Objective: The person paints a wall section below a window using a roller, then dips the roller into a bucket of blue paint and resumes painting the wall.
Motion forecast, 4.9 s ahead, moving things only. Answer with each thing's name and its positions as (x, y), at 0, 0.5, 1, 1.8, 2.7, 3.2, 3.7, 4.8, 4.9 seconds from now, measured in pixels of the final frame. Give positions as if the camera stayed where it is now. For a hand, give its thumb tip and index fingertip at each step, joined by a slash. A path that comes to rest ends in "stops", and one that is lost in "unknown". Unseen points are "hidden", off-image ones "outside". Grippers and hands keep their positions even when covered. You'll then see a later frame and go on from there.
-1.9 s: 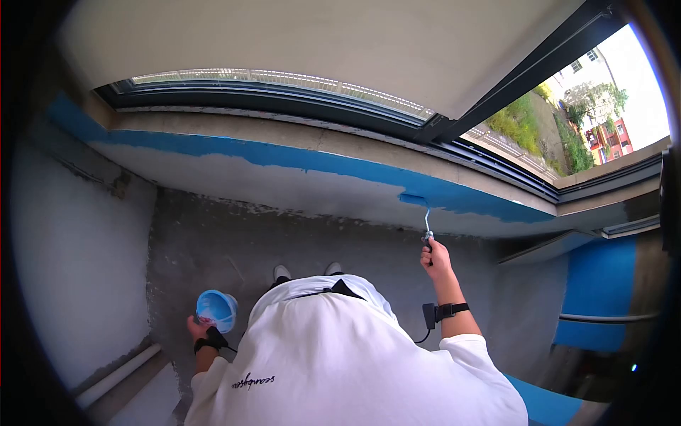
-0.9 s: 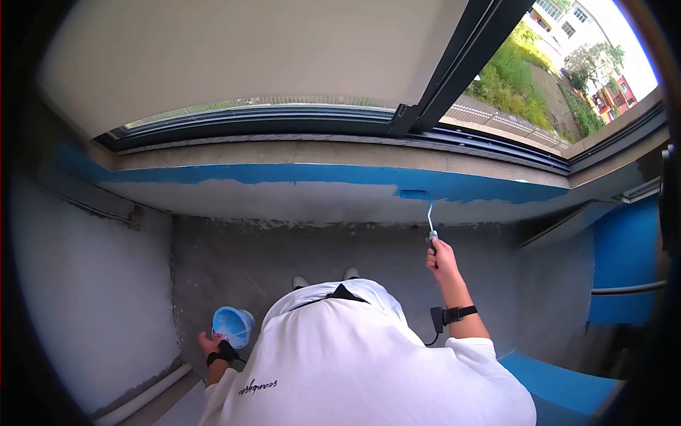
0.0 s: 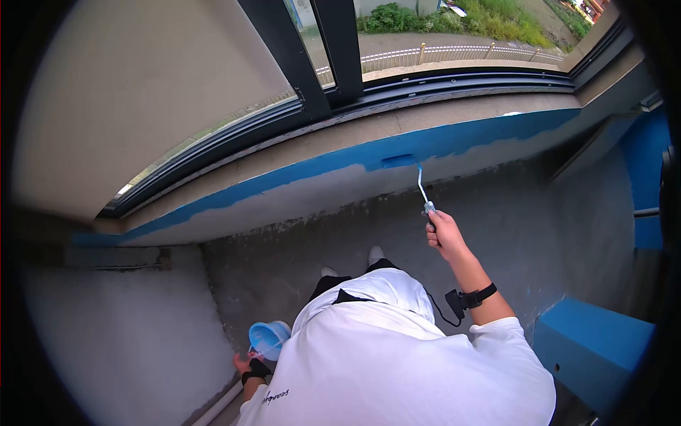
small paint roller: (420, 179) (412, 182) (410, 182) (380, 189) (365, 222) (347, 242) (339, 246) (355, 244) (356, 243)
small plastic bucket of blue paint: (269, 340) (272, 345) (274, 344) (275, 348) (269, 276) (314, 247) (323, 248) (312, 244) (312, 244)
left hand: (233, 353)/(245, 356) (239, 361)/(250, 363) (239, 360)/(252, 361) (244, 358)/(255, 361) (248, 275)/(253, 281) (299, 239)/(303, 246) (316, 240)/(318, 246) (303, 238)/(307, 242) (300, 238)/(306, 241)
right hand: (431, 211)/(425, 216) (421, 208)/(417, 214) (424, 213)/(419, 219) (389, 205)/(387, 211) (414, 249)/(413, 241) (387, 258)/(390, 252) (365, 262)/(368, 260) (395, 270)/(395, 259) (396, 268)/(395, 255)

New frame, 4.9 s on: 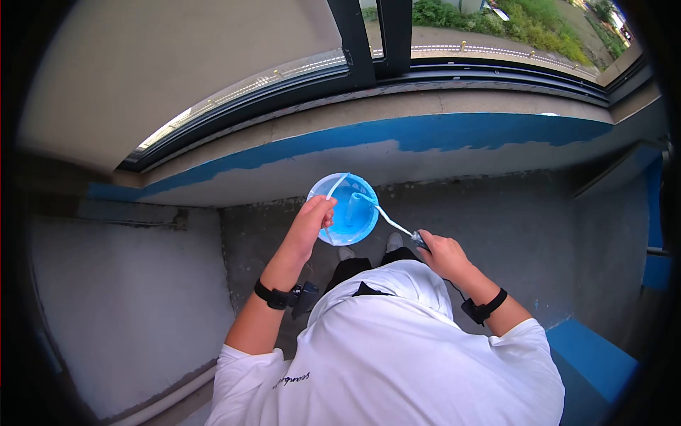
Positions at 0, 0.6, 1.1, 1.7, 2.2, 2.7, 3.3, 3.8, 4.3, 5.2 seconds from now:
small paint roller: (384, 217) (386, 220) (389, 217) (391, 216) (393, 215) (395, 215) (395, 215) (395, 218) (397, 215) (405, 210)
small plastic bucket of blue paint: (343, 209) (344, 208) (347, 206) (349, 206) (352, 207) (353, 208) (357, 209) (358, 208) (359, 206) (365, 199)
left hand: (331, 200)/(336, 205) (331, 200)/(337, 204) (334, 198)/(340, 201) (336, 197)/(342, 201) (337, 198)/(344, 203) (340, 198)/(347, 203) (343, 200)/(348, 203) (344, 196)/(349, 201) (345, 196)/(350, 199) (350, 189)/(354, 193)
right hand: (422, 249)/(423, 236) (423, 254)/(423, 241) (425, 251)/(426, 238) (427, 250)/(427, 237) (426, 250)/(427, 237) (429, 249)/(429, 235) (430, 250)/(429, 237) (431, 250)/(431, 240) (432, 250)/(434, 243) (436, 247)/(441, 242)

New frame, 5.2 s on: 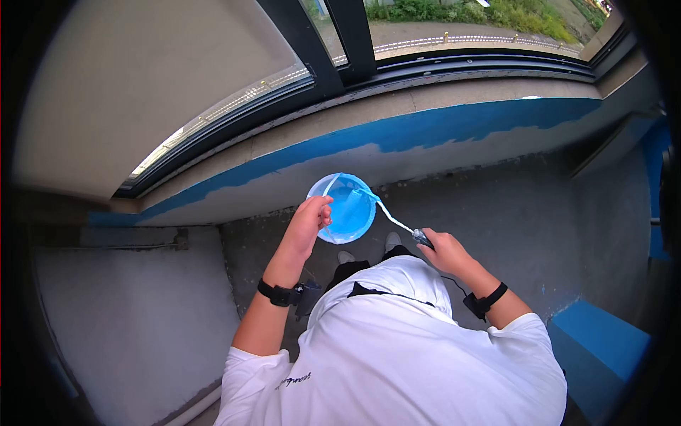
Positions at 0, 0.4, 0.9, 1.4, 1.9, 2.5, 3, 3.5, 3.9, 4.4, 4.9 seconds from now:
small paint roller: (387, 213) (390, 212) (393, 205) (410, 177) (398, 169) (372, 175) (374, 174) (388, 171) (385, 175) (380, 177) (349, 176)
small plastic bucket of blue paint: (342, 208) (345, 204) (347, 199) (332, 201) (277, 239) (276, 336) (297, 342) (280, 321) (287, 330) (295, 334) (285, 324)
left hand: (325, 199)/(331, 203) (328, 195)/(335, 199) (334, 189)/(338, 193) (310, 188)/(315, 195) (254, 237)/(261, 241) (257, 337)/(265, 339) (275, 355)/(283, 354) (263, 334)/(271, 335) (268, 340)/(275, 342) (276, 345)/(284, 346) (269, 337)/(277, 338)
right hand: (422, 246)/(426, 241) (425, 244)/(429, 239) (428, 238)/(431, 231) (425, 221)/(428, 225) (410, 210)/(412, 215) (387, 198)/(387, 204) (395, 198)/(395, 204) (409, 197)/(405, 201) (400, 195)/(399, 200) (396, 197)/(396, 204) (376, 209)/(371, 211)

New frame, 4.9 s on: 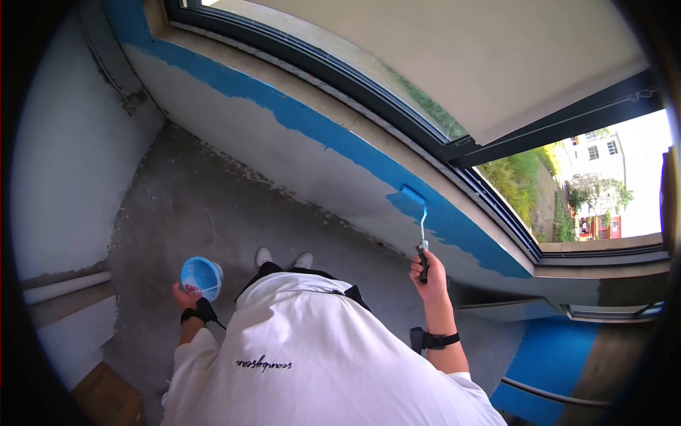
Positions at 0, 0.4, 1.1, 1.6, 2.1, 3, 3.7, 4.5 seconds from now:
small paint roller: (424, 218) (401, 217) (407, 216) (405, 212) (389, 214) (389, 214) (441, 234) (422, 235)
small plastic bucket of blue paint: (201, 278) (202, 285) (197, 297) (195, 279) (196, 290) (188, 290) (192, 294) (197, 302)
left hand: (175, 281)/(184, 288) (175, 289)/(186, 295) (176, 299)/(183, 304) (173, 283)/(181, 289) (172, 294)/(181, 300) (172, 294)/(177, 299) (162, 295)/(172, 302) (157, 296)/(168, 305)
right hand: (426, 250)/(419, 249) (401, 239)/(396, 240) (412, 239)/(404, 239) (408, 239)/(401, 238) (392, 228)/(386, 230) (394, 228)/(387, 230) (439, 262)/(433, 260) (418, 250)/(416, 252)

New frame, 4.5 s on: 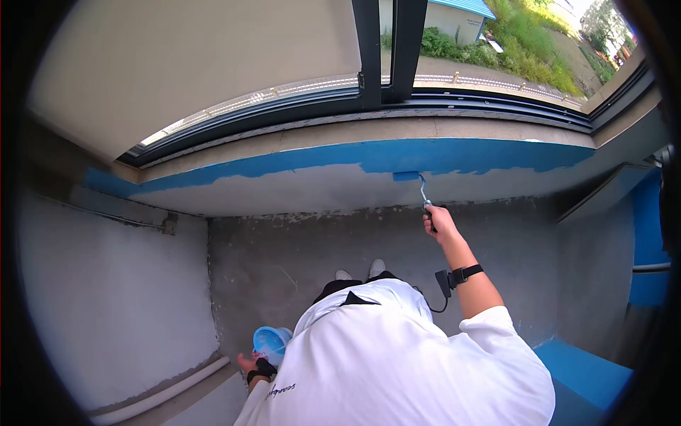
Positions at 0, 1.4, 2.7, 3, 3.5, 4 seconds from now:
small paint roller: (422, 189) (379, 187) (370, 186) (369, 187) (375, 190) (408, 186)
small plastic bucket of blue paint: (272, 345) (235, 300) (236, 309) (240, 319) (250, 326) (248, 328)
left hand: (237, 351)/(249, 355) (215, 304)/(222, 308) (210, 310)/(218, 314) (213, 321)/(222, 324) (216, 330)/(227, 334) (215, 333)/(225, 338)
right hand: (428, 206)/(427, 210) (388, 214)/(386, 218) (374, 220)/(371, 222) (372, 215)/(370, 218) (380, 214)/(378, 217) (414, 217)/(412, 219)

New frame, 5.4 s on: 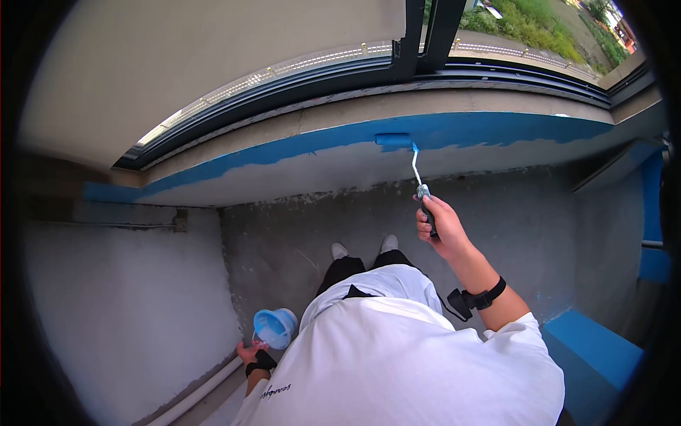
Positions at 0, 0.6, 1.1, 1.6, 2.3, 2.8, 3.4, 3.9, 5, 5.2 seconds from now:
small paint roller: (414, 162) (385, 167) (371, 162) (361, 171) (356, 170) (350, 169) (350, 176) (330, 173) (332, 181) (321, 179)
small plastic bucket of blue paint: (275, 327) (270, 323) (256, 297) (260, 303) (266, 310) (266, 315) (261, 311) (256, 309) stops
left hand: (239, 341)/(250, 343) (241, 331)/(251, 332) (238, 307)/(245, 310) (239, 311)/(247, 314) (247, 321)/(254, 323) (248, 322)/(255, 324) (243, 322)/(249, 323) (240, 315)/(246, 317) stops
right hand: (427, 198)/(419, 201) (396, 184)/(392, 189) (395, 191)/(386, 194) (376, 184)/(370, 188) (375, 188)/(367, 191) (375, 191)/(365, 194) (362, 188)/(357, 192) (352, 200)/(343, 201) (347, 199)/(341, 203) (343, 211)/(332, 210)

